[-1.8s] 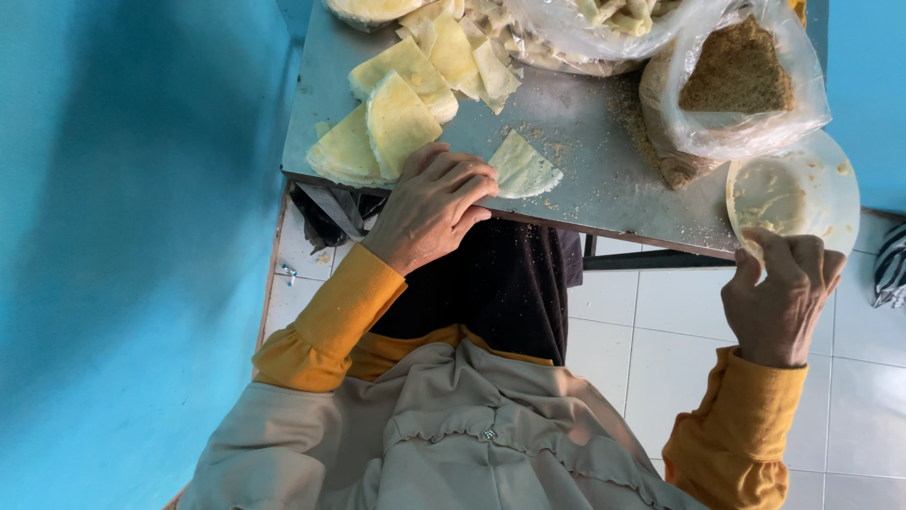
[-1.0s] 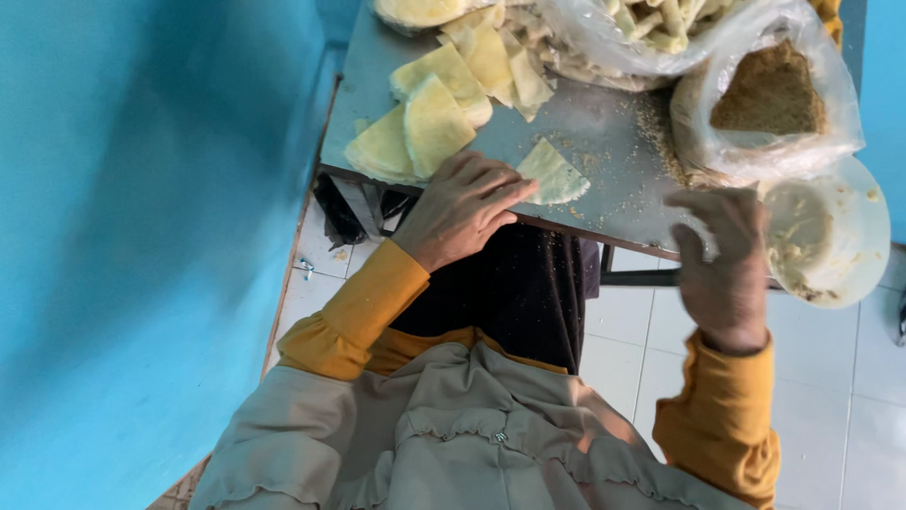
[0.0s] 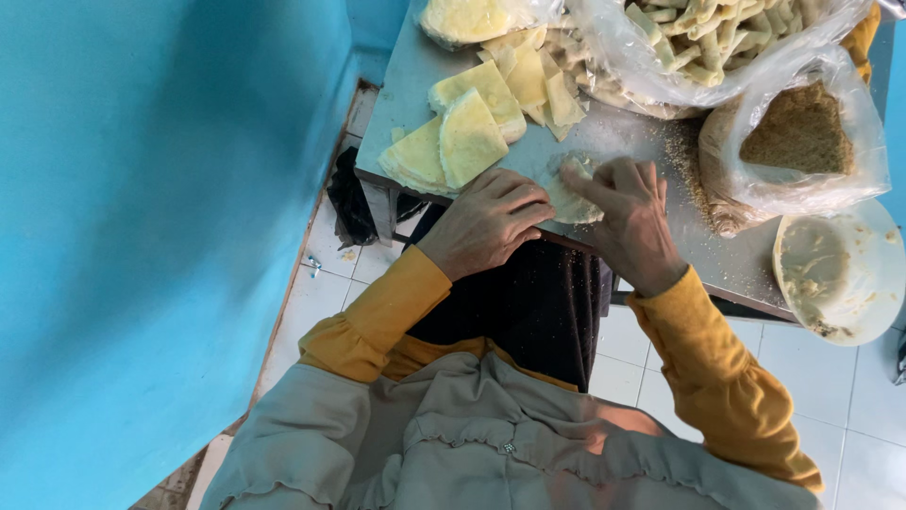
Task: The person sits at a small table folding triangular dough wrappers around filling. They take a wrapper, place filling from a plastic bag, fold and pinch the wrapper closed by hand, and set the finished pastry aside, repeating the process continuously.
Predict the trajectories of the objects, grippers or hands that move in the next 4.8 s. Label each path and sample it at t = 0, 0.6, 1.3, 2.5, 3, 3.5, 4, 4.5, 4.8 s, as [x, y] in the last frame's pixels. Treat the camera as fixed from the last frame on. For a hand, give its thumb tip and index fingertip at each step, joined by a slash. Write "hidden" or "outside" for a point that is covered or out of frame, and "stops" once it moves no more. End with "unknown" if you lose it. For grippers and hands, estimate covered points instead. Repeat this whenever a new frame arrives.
triangular dough wrapper: [572, 195] [571, 198] [570, 197] [572, 193] [578, 191] [578, 188] [575, 185] [575, 170] [576, 174]
left hand: [538, 239]/[549, 217] [535, 238]/[547, 216] [527, 238]/[537, 216] [538, 199]/[531, 192] [550, 202]/[550, 192] [548, 218]/[568, 203] [549, 220]/[571, 201] [552, 201]/[566, 185] [554, 200]/[559, 186]
right hand: [593, 206]/[570, 184] [592, 214]/[566, 175] [734, 126]/[766, 105] [612, 196]/[615, 188] [611, 200]/[621, 158] [613, 199]/[620, 162] [608, 199]/[603, 155] [573, 198]/[575, 141] [581, 210]/[592, 167]

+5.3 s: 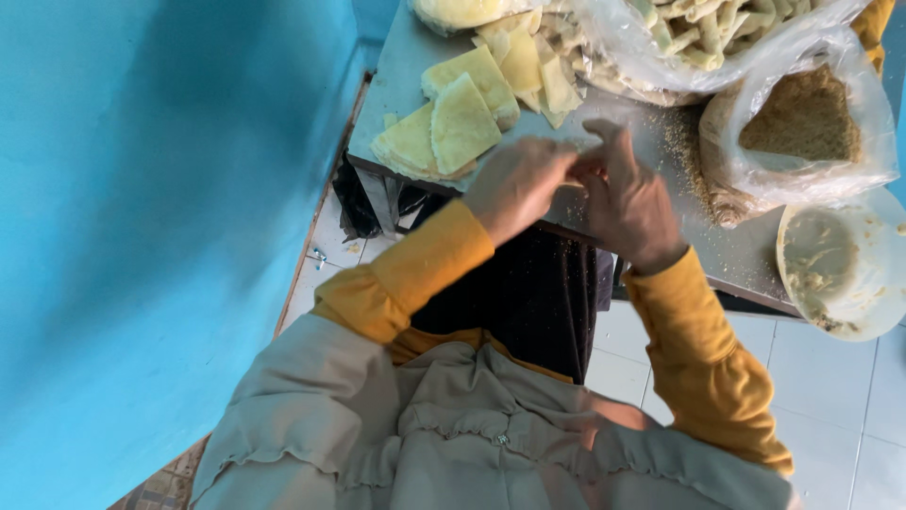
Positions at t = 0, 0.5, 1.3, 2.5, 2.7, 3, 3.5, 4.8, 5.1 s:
triangular dough wrapper: [575, 170] [574, 160] [568, 146] hidden hidden hidden hidden hidden hidden
triangular dough wrapper: hidden hidden hidden [555, 156] [667, 138] [556, 183] [555, 198] [565, 197] [566, 199]
small stack of dough wrappers: [462, 123] [462, 123] [469, 122] [506, 151] [462, 129] [447, 134] stops
left hand: [562, 172]/[567, 164] [551, 186]/[556, 166] [462, 122]/[448, 69] [514, 127]/[508, 106] [459, 104]/[451, 76] [528, 235]/[534, 199] [524, 230]/[525, 211] [532, 227]/[537, 209] [533, 228]/[539, 211]
right hand: [591, 161]/[590, 124] [591, 164]/[595, 120] [572, 151]/[572, 88] [586, 148]/[597, 110] [694, 122]/[722, 102] [586, 237]/[583, 207] [771, 318]/[785, 293] [601, 205]/[576, 168] [602, 190]/[576, 157]

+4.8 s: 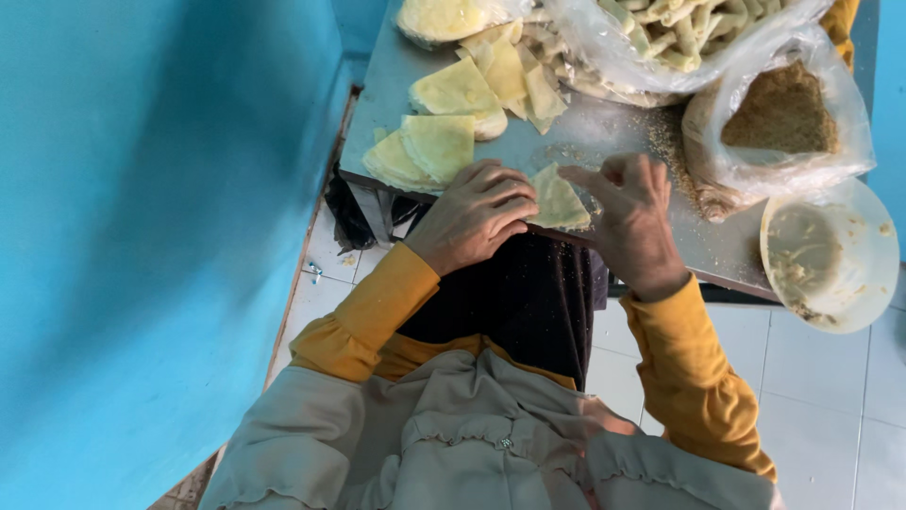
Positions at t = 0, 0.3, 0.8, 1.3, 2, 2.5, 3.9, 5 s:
triangular dough wrapper: [556, 200] [558, 202] [561, 201] [555, 202] [550, 201] [550, 201] [567, 198] [561, 182]
left hand: [526, 231]/[530, 213] [527, 232]/[532, 214] [530, 230]/[534, 213] [528, 224]/[525, 199] [526, 202]/[512, 188] [515, 197]/[511, 191] [530, 228]/[551, 204] [542, 211]/[543, 193]
right hand: [592, 205]/[565, 171] [592, 191]/[565, 160] [568, 214]/[561, 162] [767, 169]/[730, 151] [748, 101]/[795, 70] [558, 192]/[571, 164] [598, 211]/[608, 150] [570, 205]/[578, 158]

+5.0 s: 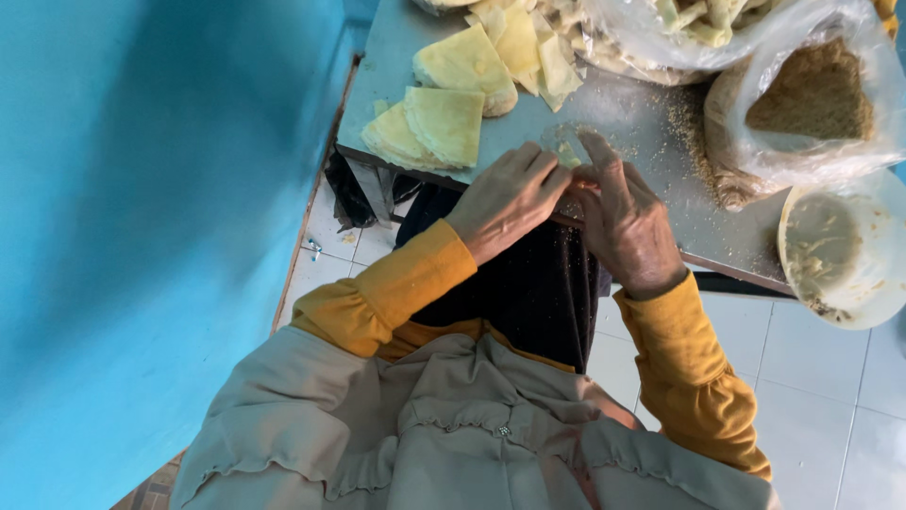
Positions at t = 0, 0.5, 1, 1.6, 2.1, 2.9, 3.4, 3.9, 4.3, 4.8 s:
triangular dough wrapper: [571, 164] [568, 171] [566, 166] [565, 144] hidden hidden hidden hidden hidden hidden
small rolled pastry: hidden hidden hidden hidden hidden hidden hidden hidden [599, 128] [604, 201]
left hand: [548, 194]/[550, 175] [551, 168]/[552, 153] [535, 192]/[533, 172] [495, 123]/[495, 79] [425, 118]/[440, 67] [436, 121]/[424, 74] [446, 129]/[438, 90] [444, 131]/[437, 93] [590, 167]/[578, 124] [585, 213]/[585, 189]
right hand: [579, 189]/[590, 140] [584, 166]/[594, 121] [573, 173]/[589, 137] [617, 147]/[610, 85] [767, 19]/outside [466, 131]/[463, 77] outside unknown

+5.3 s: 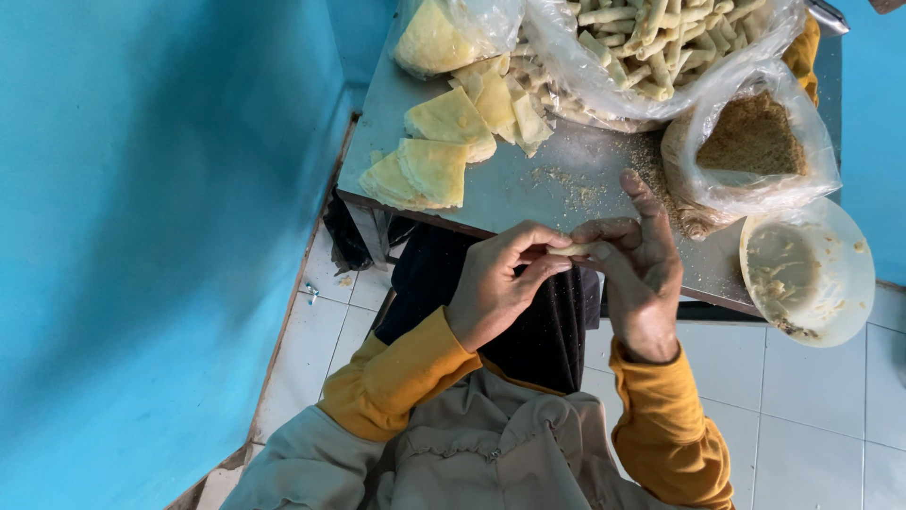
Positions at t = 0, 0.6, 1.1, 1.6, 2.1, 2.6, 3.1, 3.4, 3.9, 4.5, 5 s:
triangular dough wrapper: hidden hidden hidden hidden hidden hidden [532, 228] [532, 234] [661, 201] [540, 218] [531, 217]
small stack of dough wrappers: [433, 171] [433, 171] [433, 171] [436, 172] [460, 160] [525, 192] [518, 221] [512, 220] [450, 175] [428, 163] [428, 163]
left hand: [568, 260]/[565, 244] [567, 259]/[561, 244] [558, 253]/[560, 225] [398, 178]/[412, 162] [439, 173]/[436, 159] [513, 213]/[522, 201] [512, 226]/[516, 222] [509, 228]/[512, 222] [441, 175]/[431, 155] [516, 256]/[518, 235] [503, 253]/[509, 233]
right hand: [600, 250]/[631, 181] [589, 265]/[633, 199] [580, 252]/[605, 191] [590, 85]/[599, 47] [483, 166]/[498, 107] [536, 222]/[582, 169] [552, 222]/[575, 183] [550, 227]/[577, 190] [673, 200]/[697, 172] [707, 310]/[721, 275] [740, 326]/[760, 302]

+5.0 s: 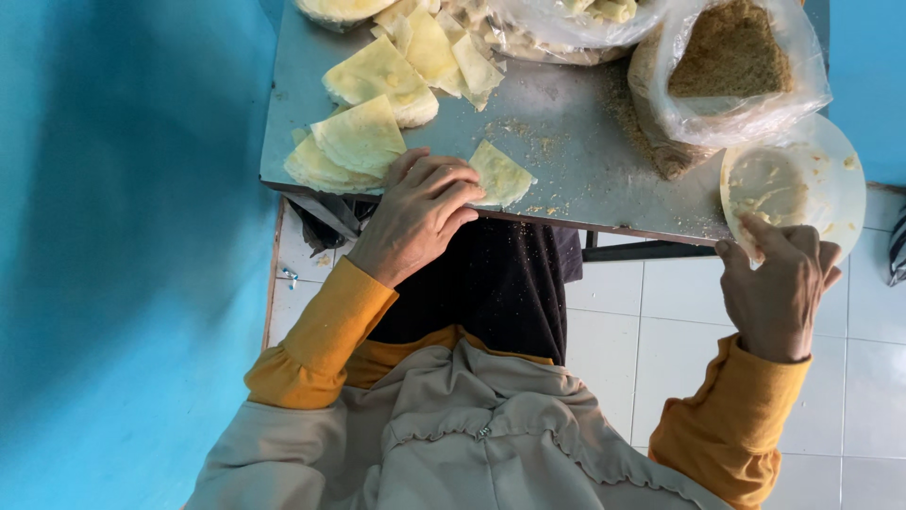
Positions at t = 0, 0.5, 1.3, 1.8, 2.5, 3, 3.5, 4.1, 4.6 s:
left hand: [475, 218]/[477, 197] [475, 217]/[478, 197] [488, 215]/[491, 199] [492, 212]/[487, 199] [491, 212]/[486, 198] [490, 208]/[484, 193] [490, 208]/[484, 194] [480, 213]/[473, 201] [481, 212]/[475, 201]
right hand: [726, 256]/[745, 229] [737, 256]/[744, 243] [553, 176]/[505, 149] [561, 149]/[528, 134] [535, 179]/[500, 142] [541, 160]/[508, 124] [569, 155]/[548, 126] [743, 264]/[738, 240] [780, 224]/[782, 219]

